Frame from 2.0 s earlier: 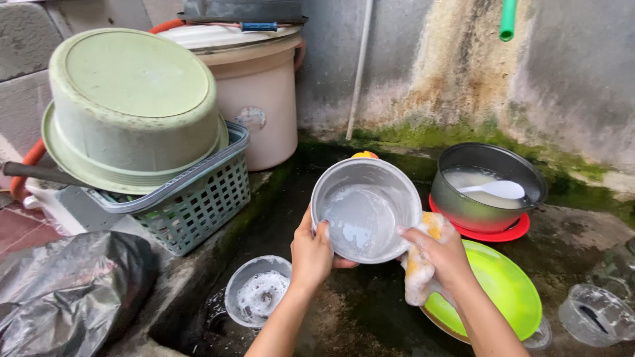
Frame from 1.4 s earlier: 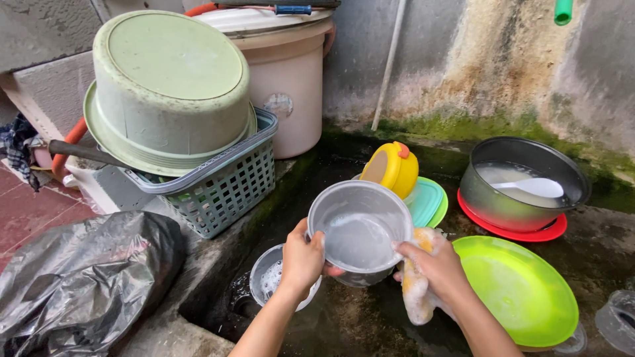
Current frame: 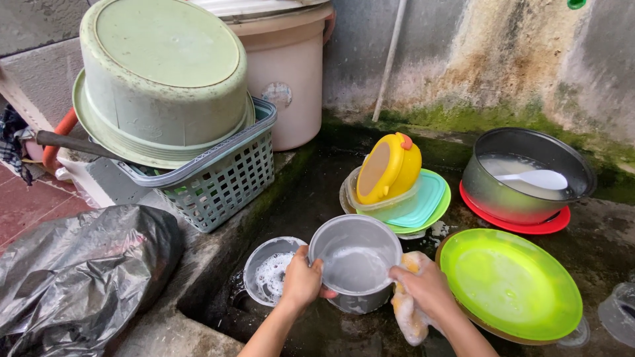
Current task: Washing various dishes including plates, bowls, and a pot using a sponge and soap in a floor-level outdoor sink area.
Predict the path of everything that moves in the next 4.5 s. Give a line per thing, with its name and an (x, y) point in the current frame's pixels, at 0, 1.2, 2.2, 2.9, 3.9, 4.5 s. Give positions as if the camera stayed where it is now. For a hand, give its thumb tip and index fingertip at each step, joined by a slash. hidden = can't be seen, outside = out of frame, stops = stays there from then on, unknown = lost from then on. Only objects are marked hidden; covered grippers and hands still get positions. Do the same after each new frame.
grey round plastic container: (355, 255) (354, 259) (356, 273) stops
clear round plastic container: (276, 272) (278, 274) (304, 217) (354, 242) (358, 261) (358, 263)
soapy yellow sponge: (409, 299) (414, 279) (371, 259) (414, 274) (409, 277) (446, 251)
left hand: (320, 261)/(317, 249) (248, 272)/(240, 262) (267, 219)/(267, 212) (316, 235)/(317, 252) (318, 257)/(317, 244) (384, 231)/(378, 227)
right hand: (392, 271)/(397, 266) (395, 247)/(424, 234) (349, 226)/(358, 227) (390, 248)/(408, 235) (390, 259)/(409, 233) (430, 228)/(438, 219)

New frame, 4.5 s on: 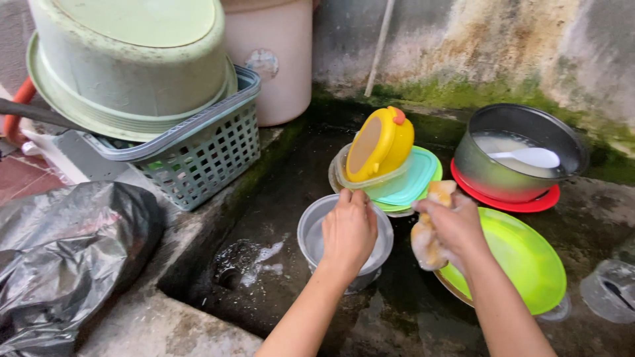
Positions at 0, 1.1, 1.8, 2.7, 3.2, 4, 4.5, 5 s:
lime green plastic plate: (508, 261) (491, 266) (507, 249) (523, 229) (534, 210) (500, 221) (539, 238) (538, 239)
soapy yellow sponge: (432, 228) (563, 313) (588, 290) (604, 282) (615, 277) (624, 289) outside outside
left hand: (369, 207)/(363, 203) (439, 268)/(423, 245) (441, 260)/(431, 253) (446, 252)/(447, 230) (479, 236)/(447, 197) (465, 233)/(447, 217) (503, 247)/(481, 226) (504, 249)/(484, 231)
right hand: (416, 205)/(425, 197) (555, 290)/(572, 287) (595, 267)/(606, 262) (595, 254)/(607, 244) (606, 247)/(615, 237) outside outside outside

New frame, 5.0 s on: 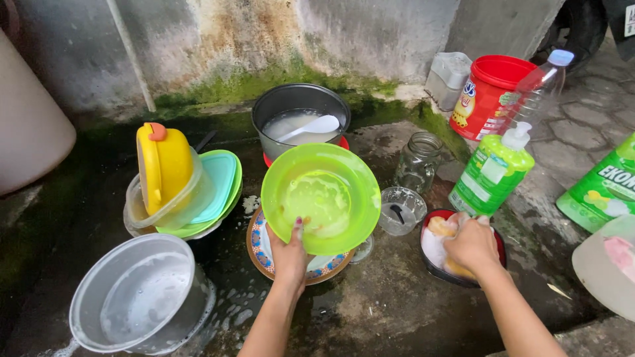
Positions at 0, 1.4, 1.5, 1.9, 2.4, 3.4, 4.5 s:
lime green plastic plate: (320, 198) (314, 203) (313, 203) (313, 206) (315, 203) (316, 197) (281, 161)
soapy yellow sponge: (449, 245) (475, 227) (475, 227) (474, 229) (470, 229) (428, 175) (304, 155)
left hand: (299, 219)/(284, 209) (289, 224)/(275, 215) (289, 225)/(276, 215) (288, 226)/(273, 216) (288, 223)/(275, 214) (289, 221)/(286, 208) (249, 194)/(248, 178)
right hand: (449, 241)/(456, 219) (473, 199)/(463, 201) (475, 200)/(466, 200) (471, 207)/(462, 200) (469, 202)/(458, 203) (443, 161)/(428, 157) (291, 159)/(302, 148)

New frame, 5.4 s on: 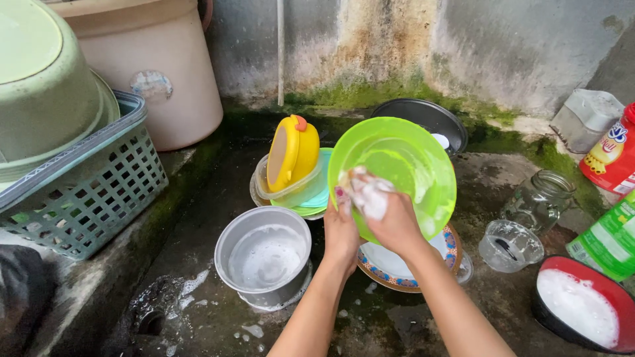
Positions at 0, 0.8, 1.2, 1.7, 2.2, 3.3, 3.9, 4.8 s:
lime green plastic plate: (392, 180) (385, 189) (404, 201) (411, 207) (409, 203) (385, 200) (362, 188) (357, 189)
soapy yellow sponge: (363, 191) (419, 179) (421, 167) (359, 187) (349, 179) (408, 173) (333, 211) (394, 170)
left hand: (342, 193)/(350, 185) (331, 190)/(343, 183) (344, 195)/(357, 192) (336, 201)/(353, 198) (335, 198)/(343, 191) (334, 197)/(343, 190) (305, 201)/(319, 198) (308, 191)/(316, 186)
right hand: (362, 204)/(354, 182) (426, 203)/(411, 192) (419, 196)/(410, 170) (362, 211)/(348, 183) (342, 199)/(336, 174) (394, 203)/(403, 167) (331, 225)/(323, 208) (399, 188)/(379, 178)

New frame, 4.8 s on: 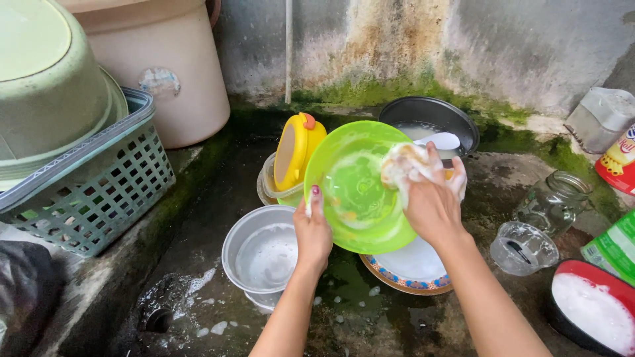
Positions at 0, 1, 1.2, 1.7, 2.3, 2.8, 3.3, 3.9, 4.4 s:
lime green plastic plate: (366, 187) (352, 163) (360, 166) (356, 171) (396, 199) (379, 187) (370, 181) (393, 182) (383, 171)
soapy yellow sponge: (405, 169) (344, 200) (342, 197) (369, 207) (420, 173) (402, 197) (349, 204) (371, 151) (405, 164)
left hand: (316, 189)/(325, 184) (313, 182)/(307, 168) (319, 185)/(321, 171) (313, 187)/(314, 173) (340, 195)/(352, 185) (330, 191)/(338, 180) (315, 192)/(328, 180) (333, 193)/(337, 177) (321, 180)/(331, 166)
right hand: (410, 187)/(389, 177) (346, 211)/(340, 196) (347, 206)/(345, 190) (377, 217)/(361, 205) (423, 188)/(419, 174) (400, 217)/(409, 198) (352, 220)/(350, 198) (371, 164)/(373, 140) (404, 186)/(405, 160)

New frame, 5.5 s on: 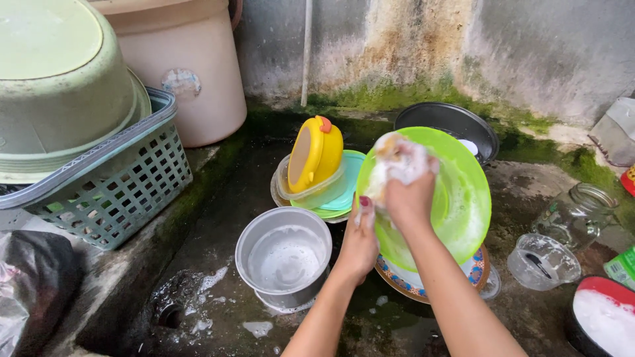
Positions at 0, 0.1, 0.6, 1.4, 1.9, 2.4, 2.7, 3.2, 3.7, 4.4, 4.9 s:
lime green plastic plate: (423, 198) (428, 202) (425, 203) (370, 182) (377, 190) (417, 214) (414, 213) (382, 179) (356, 168) (388, 194) (365, 186)
soapy yellow sponge: (397, 162) (412, 158) (411, 163) (357, 214) (414, 196) (411, 162) (391, 166) (444, 168) (397, 203) (353, 193) (351, 220)
left hand: (365, 199)/(369, 188) (370, 201)/(373, 185) (374, 204)/(373, 186) (322, 189)/(326, 179) (331, 188)/(336, 181) (362, 203)/(368, 195) (359, 205)/(364, 192) (333, 183)/(338, 172) (313, 183)/(312, 168) (332, 204)/(351, 198) (319, 202)/(326, 196)
right hand: (395, 174)/(403, 147) (410, 172)/(419, 144) (406, 171)/(416, 146) (354, 226)/(353, 208) (403, 208)/(406, 198) (407, 179)/(396, 173) (391, 181)/(379, 173) (437, 195)/(434, 173) (394, 223)/(395, 202) (360, 210)/(358, 193) (367, 233)/(366, 223)

